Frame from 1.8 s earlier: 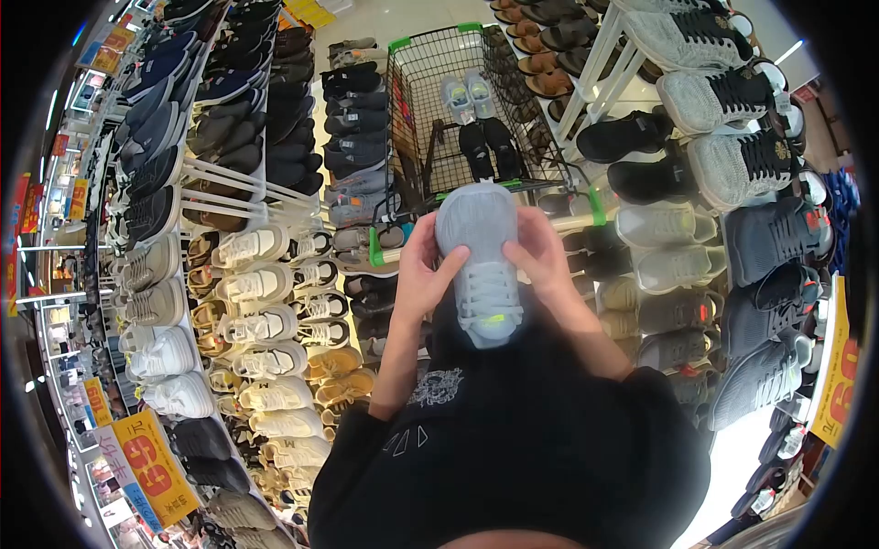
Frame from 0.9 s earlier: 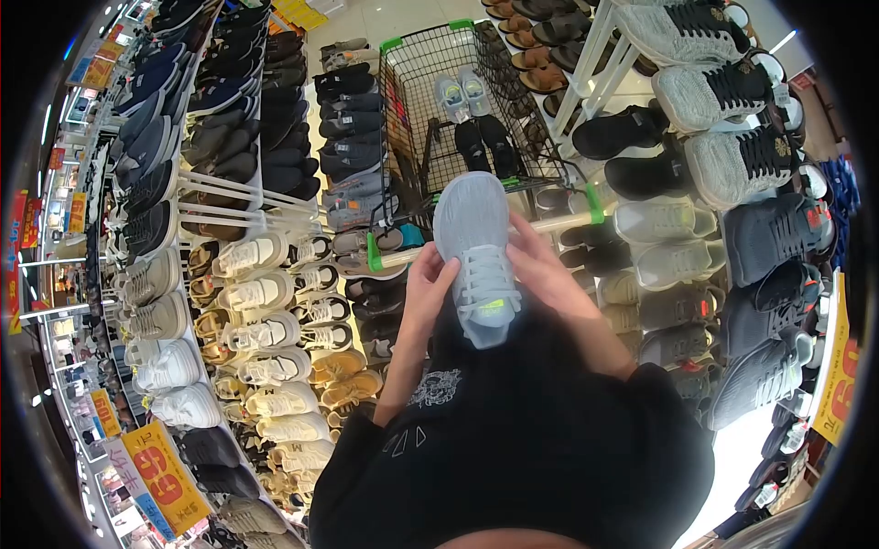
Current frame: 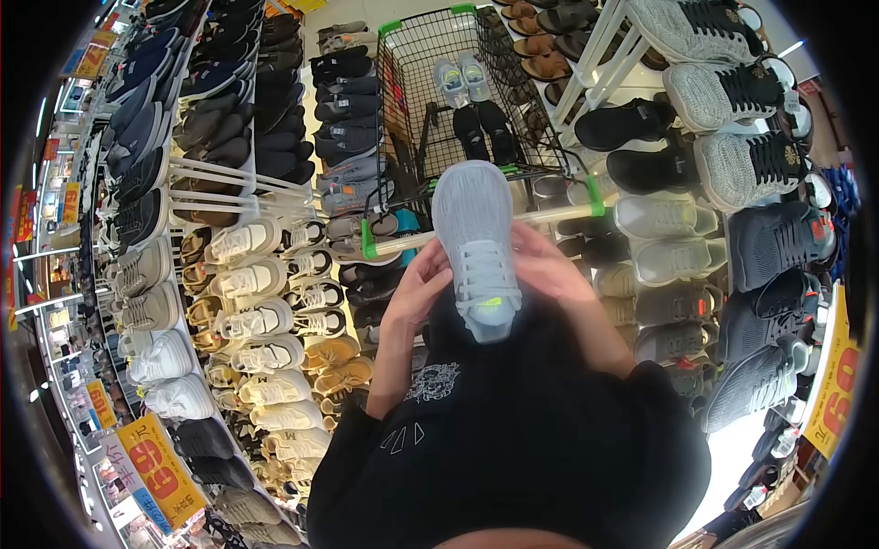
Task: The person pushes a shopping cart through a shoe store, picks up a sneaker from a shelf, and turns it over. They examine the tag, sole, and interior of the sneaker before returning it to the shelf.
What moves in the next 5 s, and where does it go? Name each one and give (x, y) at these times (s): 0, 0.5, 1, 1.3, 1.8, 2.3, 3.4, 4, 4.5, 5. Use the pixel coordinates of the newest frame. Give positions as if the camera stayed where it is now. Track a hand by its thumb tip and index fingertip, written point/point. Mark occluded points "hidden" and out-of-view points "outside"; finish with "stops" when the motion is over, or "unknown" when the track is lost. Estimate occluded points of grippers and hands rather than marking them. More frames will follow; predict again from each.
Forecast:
light gray sneaker with neon trim: (478, 253) (492, 237) (499, 217) (483, 226) (450, 226) (438, 238) (427, 257) (461, 256) (488, 234) (501, 191)
left hand: (452, 265)/(455, 233) (464, 254)/(467, 228) (477, 244)/(475, 212) (466, 263)/(468, 218) (455, 269)/(454, 219) (454, 267)/(461, 234) (485, 304)/(472, 264) (449, 336)/(443, 272) (449, 322)/(425, 256) (495, 297)/(444, 235)
right hand: (515, 253)/(496, 222) (522, 237)/(501, 218) (534, 225)/(516, 204) (539, 242)/(526, 217) (511, 302)/(525, 219) (497, 296)/(500, 229) (491, 311)/(499, 247) (544, 294)/(558, 232) (562, 222)/(550, 195) (496, 286)/(496, 237)

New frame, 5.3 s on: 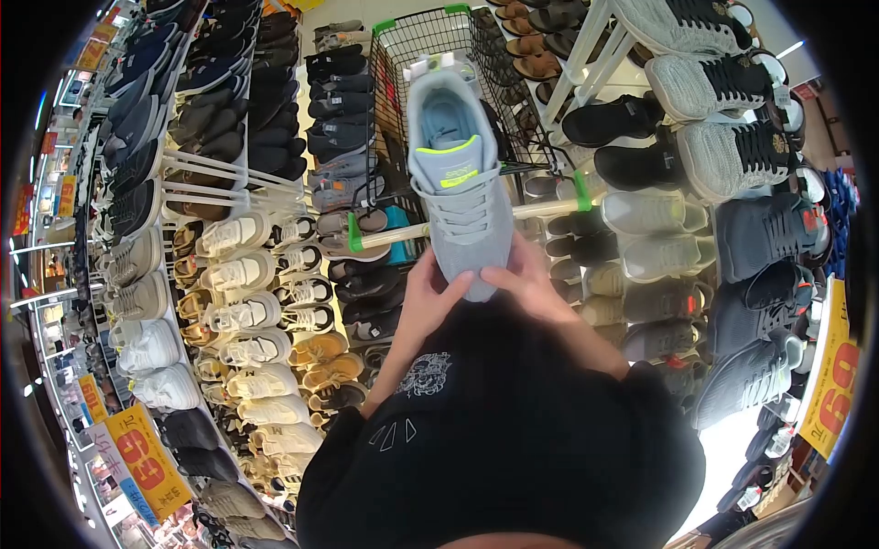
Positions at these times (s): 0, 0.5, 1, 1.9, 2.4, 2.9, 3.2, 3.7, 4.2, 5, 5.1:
light gray sneaker with neon trim: (460, 181) (479, 189) (459, 192) (476, 210) (435, 246) (457, 242) (487, 238) (448, 281) (459, 298) (437, 287) (439, 286)
left hand: (471, 277)/(455, 238) (468, 296)/(461, 263) (474, 290)/(454, 248) (491, 299)/(468, 248) (451, 291)/(442, 246) (473, 292)/(442, 240) (497, 297)/(447, 230) (440, 305)/(375, 235) (451, 349)/(420, 244) (407, 333)/(390, 248) (407, 332)/(386, 239)
right hand: (484, 271)/(484, 227) (477, 300)/(475, 244) (495, 281)/(485, 222) (510, 300)/(505, 221) (503, 275)/(465, 257) (481, 318)/(486, 254) (486, 306)/(493, 250) (476, 318)/(485, 257) (483, 335)/(484, 266) (475, 324)/(475, 254) (477, 322)/(478, 254)

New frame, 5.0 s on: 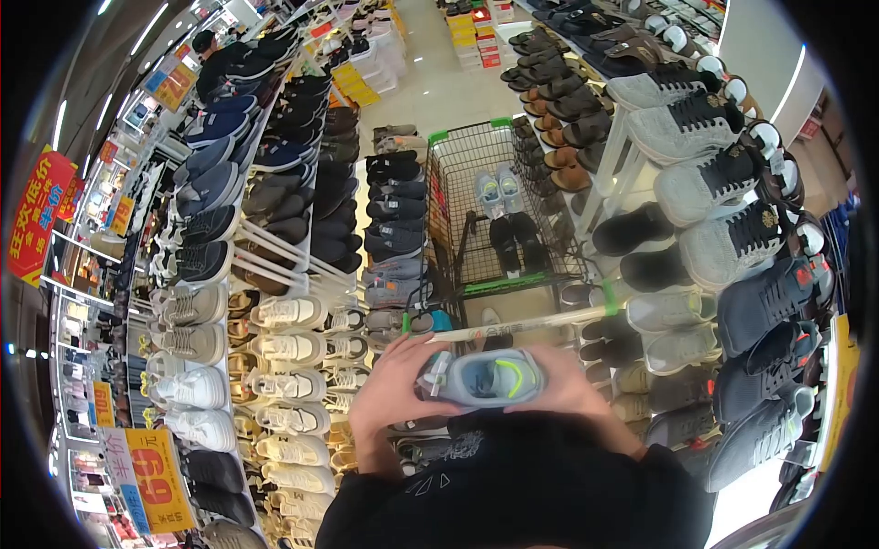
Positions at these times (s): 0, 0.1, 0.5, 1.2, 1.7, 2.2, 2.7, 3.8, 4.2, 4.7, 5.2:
light gray sneaker with neon trim: (483, 379) (485, 378) (497, 376) (506, 377) (502, 377) (500, 379) (500, 379) (510, 374) (515, 376) (524, 382) (510, 367)
left hand: (455, 414)/(448, 345) (455, 412)/(446, 338) (485, 404)/(479, 351) (493, 400)/(493, 355) (491, 400)/(492, 354) (490, 401)/(489, 354) (490, 402)/(487, 356) (502, 399)/(500, 350) (507, 399)/(504, 352) (514, 403)/(512, 358) (492, 397)/(479, 351)

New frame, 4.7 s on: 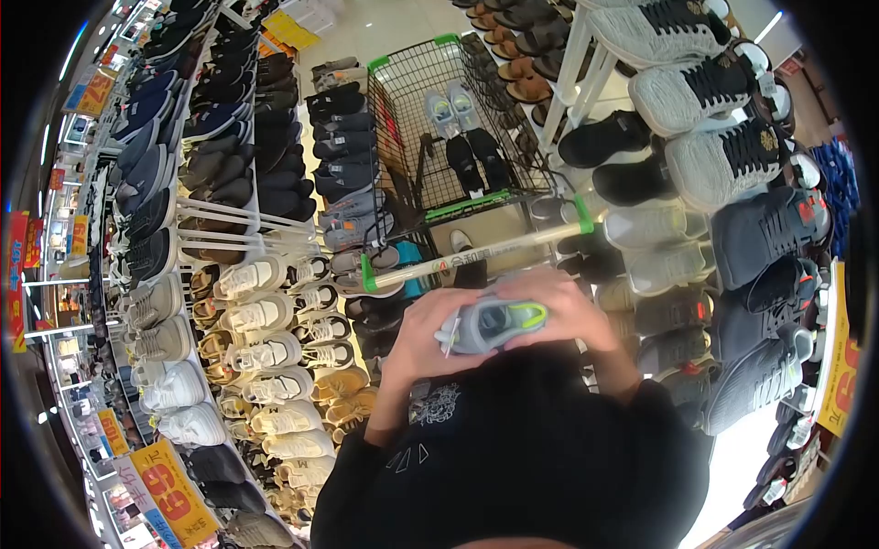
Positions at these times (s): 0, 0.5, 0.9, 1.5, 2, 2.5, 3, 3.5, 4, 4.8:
light gray sneaker with neon trim: (494, 324) (478, 308) (494, 312) (612, 370) (756, 473) (748, 428) stops
light gray sneaker with blue tag: (757, 380) (757, 380) (757, 380) (757, 380) (757, 380) (757, 380) (753, 384) (721, 422) (712, 362) (505, 257)
left hand: (487, 348)/(477, 298) (462, 342)/(439, 294) (453, 336)/(425, 281) (496, 261)/(578, 249) (600, 259)/(622, 281) (616, 300)/(621, 306) (651, 351)/(653, 352) (698, 350)/(711, 332) (683, 354)/(687, 341) (418, 276)/(415, 224)
right hand: (512, 345)/(508, 294) (519, 333)/(512, 250) (534, 336)/(531, 280) (599, 414)/(643, 367) (716, 481)/(721, 491) (724, 450)/(718, 455) (714, 426)/(719, 423) (648, 443)/(675, 438) (642, 446)/(666, 402) (628, 264)/(602, 262)

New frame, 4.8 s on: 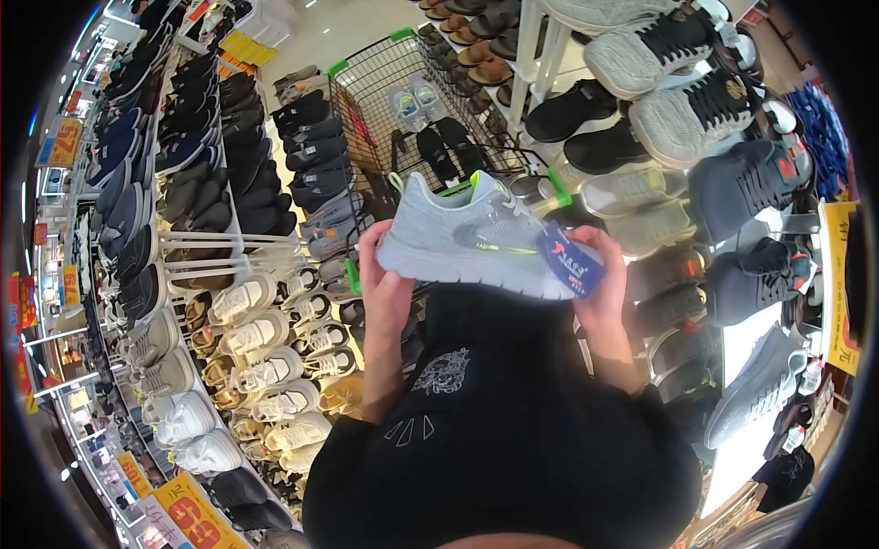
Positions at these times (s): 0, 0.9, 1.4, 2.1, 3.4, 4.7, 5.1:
light gray sneaker with blue tag: (481, 242) (450, 234) (470, 266) (461, 262) (405, 232) (466, 278) (474, 286)
left hand: (395, 273)/(388, 222) (365, 234)/(379, 221) (393, 253)/(417, 247) (410, 263)/(405, 257) (359, 261)/(349, 259) (374, 277)/(386, 256) (380, 279)/(393, 255)
right hand: (607, 232)/(580, 233) (526, 191)/(516, 189) (547, 217)/(538, 219) (539, 224)/(544, 205) (495, 322)/(532, 325) (553, 252)/(567, 203) (549, 260)/(559, 231)

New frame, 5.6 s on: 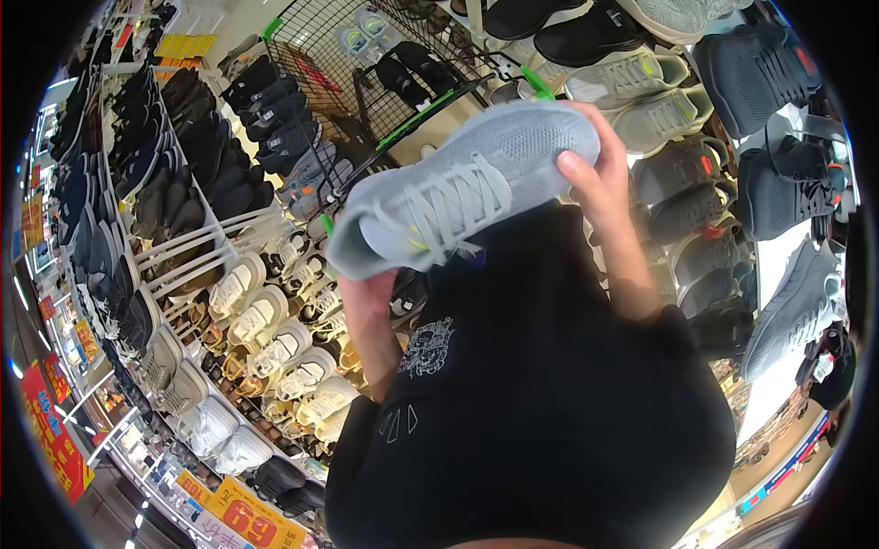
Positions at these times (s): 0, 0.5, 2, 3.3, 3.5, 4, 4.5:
light gray sneaker with blue tag: (460, 189) (393, 157) (488, 141) (495, 168) (462, 194) (446, 195) (433, 194)
left hand: (333, 224)/(372, 202) (348, 218)/(337, 179) (476, 234)/(478, 214) (466, 257)/(435, 193) (456, 235)/(423, 183) (449, 230)/(413, 182) (435, 246)/(394, 190)
right hand: (560, 151)/(556, 108) (501, 205)/(488, 159) (508, 221)/(483, 197) (487, 250)/(480, 178) (475, 262)/(468, 192) (464, 229)/(460, 182) (507, 197)/(512, 122)

